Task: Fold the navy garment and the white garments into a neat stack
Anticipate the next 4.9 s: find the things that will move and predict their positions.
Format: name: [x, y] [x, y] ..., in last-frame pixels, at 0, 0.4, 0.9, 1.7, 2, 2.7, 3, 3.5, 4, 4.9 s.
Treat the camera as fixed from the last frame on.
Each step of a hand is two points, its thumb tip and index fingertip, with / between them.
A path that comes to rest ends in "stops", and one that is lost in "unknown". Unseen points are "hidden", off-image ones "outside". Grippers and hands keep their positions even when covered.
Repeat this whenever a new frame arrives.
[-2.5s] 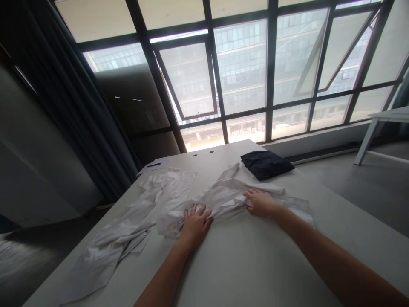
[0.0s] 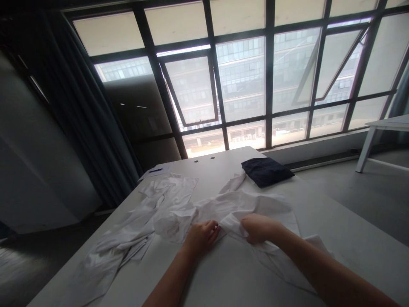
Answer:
white shirt: [240, 213] [244, 213] [249, 224] [241, 240] [238, 236] [233, 256] [232, 253] [246, 233] [256, 241] [229, 215]
left hand: [218, 228]/[218, 230] [216, 232]/[220, 232] [232, 269]/[229, 268] [206, 223]/[200, 220] [194, 209]/[195, 210] [209, 245]/[215, 244] [205, 228]/[204, 218] [225, 256]/[225, 228] [220, 280]/[229, 262] [222, 249]/[216, 220]
right hand: [250, 244]/[246, 236] [261, 182]/[257, 181] [256, 180]/[253, 178] [262, 175]/[269, 176] [250, 191]/[248, 178] [224, 249]/[221, 203] [230, 218]/[228, 220] [250, 182]/[248, 182] [257, 193]/[261, 197] unknown

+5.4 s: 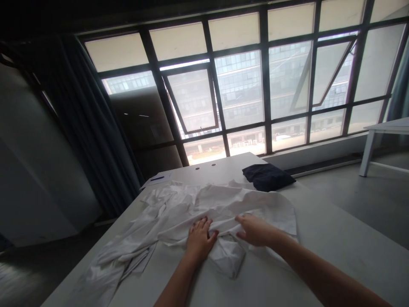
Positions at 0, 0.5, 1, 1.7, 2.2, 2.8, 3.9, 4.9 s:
left hand: [216, 232]/[212, 221] [214, 234]/[214, 219] [235, 261]/[236, 237] [234, 258]/[236, 238] stops
right hand: [240, 236]/[237, 225] [236, 227]/[233, 217] stops

